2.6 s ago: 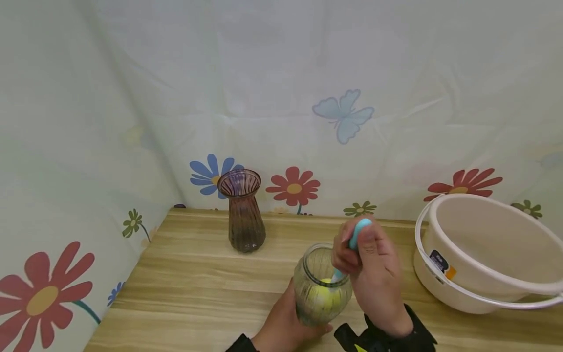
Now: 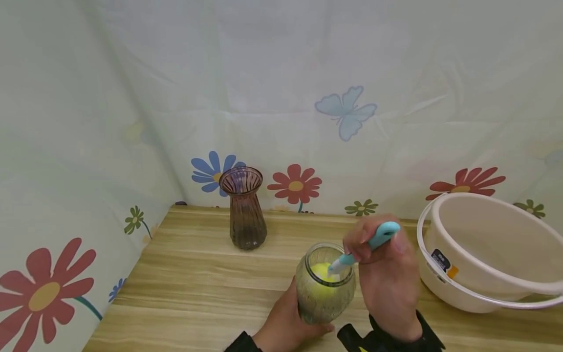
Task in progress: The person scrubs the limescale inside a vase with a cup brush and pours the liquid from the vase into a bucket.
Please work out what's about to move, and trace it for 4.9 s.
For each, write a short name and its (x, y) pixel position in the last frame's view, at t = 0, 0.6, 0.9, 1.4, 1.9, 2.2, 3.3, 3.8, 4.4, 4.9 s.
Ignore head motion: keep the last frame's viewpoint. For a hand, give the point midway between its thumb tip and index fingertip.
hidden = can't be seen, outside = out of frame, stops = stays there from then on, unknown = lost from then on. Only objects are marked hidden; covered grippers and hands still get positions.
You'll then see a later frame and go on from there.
cup brush with light blue handle and yellow sponge head: (352, 257) (372, 260) (382, 265) (381, 266) (380, 264) (383, 265) hidden (382, 260) (366, 257) (348, 257)
right hand: (378, 234) (411, 259) (435, 277) (430, 280) (421, 270) (424, 274) unknown

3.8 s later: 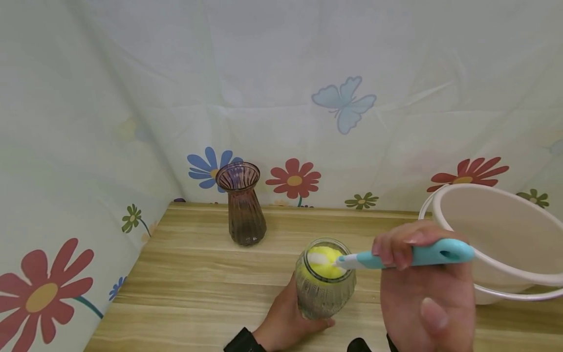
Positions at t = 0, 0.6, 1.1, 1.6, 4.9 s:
cup brush with light blue handle and yellow sponge head: (380, 258) (364, 255) (345, 254) (328, 262) (354, 260)
right hand: (416, 268) (381, 250) (340, 238) (318, 237) (364, 244)

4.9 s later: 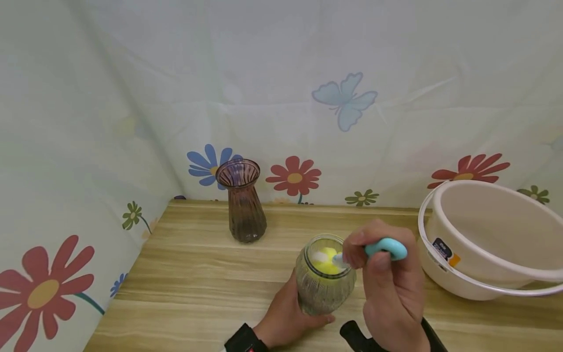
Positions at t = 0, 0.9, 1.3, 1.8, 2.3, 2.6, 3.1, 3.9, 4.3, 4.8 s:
cup brush with light blue handle and yellow sponge head: (354, 256) (325, 260) (324, 260) (339, 259) (349, 255) (358, 251) (359, 250) (340, 252) (331, 254) (324, 255)
right hand: (364, 240) (317, 229) (316, 234) (340, 231) (365, 232) (386, 223) (391, 218) (343, 203) (324, 207) (315, 214)

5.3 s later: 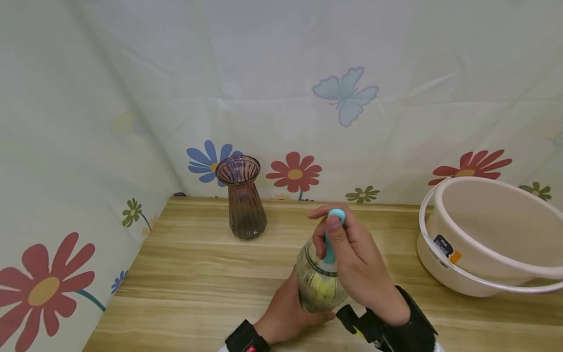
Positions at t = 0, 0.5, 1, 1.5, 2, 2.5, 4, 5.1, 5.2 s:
cup brush with light blue handle and yellow sponge head: (329, 254) (338, 253) (347, 251) (357, 247) (340, 253) (336, 253) (349, 247) stops
right hand: (322, 217) (339, 218) (366, 211) (385, 220) (345, 217) (335, 214) (367, 212) (381, 210) (376, 210)

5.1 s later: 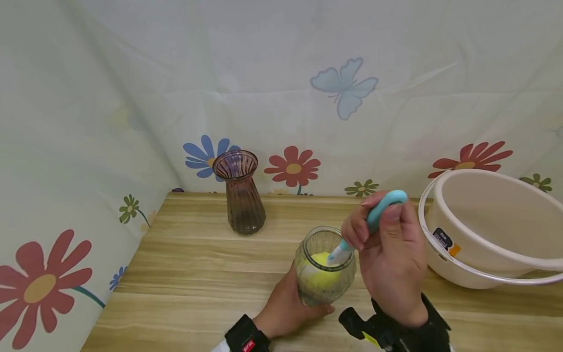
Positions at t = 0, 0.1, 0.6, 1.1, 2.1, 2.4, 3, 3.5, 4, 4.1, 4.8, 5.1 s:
cup brush with light blue handle and yellow sponge head: (351, 242) (349, 241) (338, 245) (331, 247) (326, 250) (329, 247) (348, 241) (366, 241) (347, 240) (343, 239) (320, 252) (320, 251)
right hand: (380, 205) (374, 205) (353, 209) (335, 216) (324, 216) (331, 214) (379, 213) (411, 224) (376, 213) (366, 212) (319, 222) (318, 222)

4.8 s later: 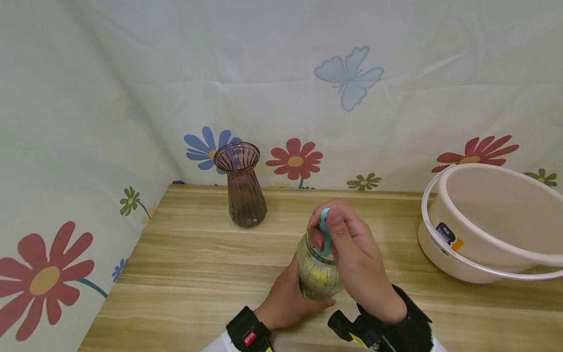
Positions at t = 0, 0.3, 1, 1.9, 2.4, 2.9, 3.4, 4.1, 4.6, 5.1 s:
cup brush with light blue handle and yellow sponge head: (324, 248) (324, 247) (334, 244) (373, 246) (358, 245) (345, 245) (332, 244) (327, 247) (339, 241) (346, 243)
right hand: (323, 217) (322, 218) (345, 212) (421, 237) unknown

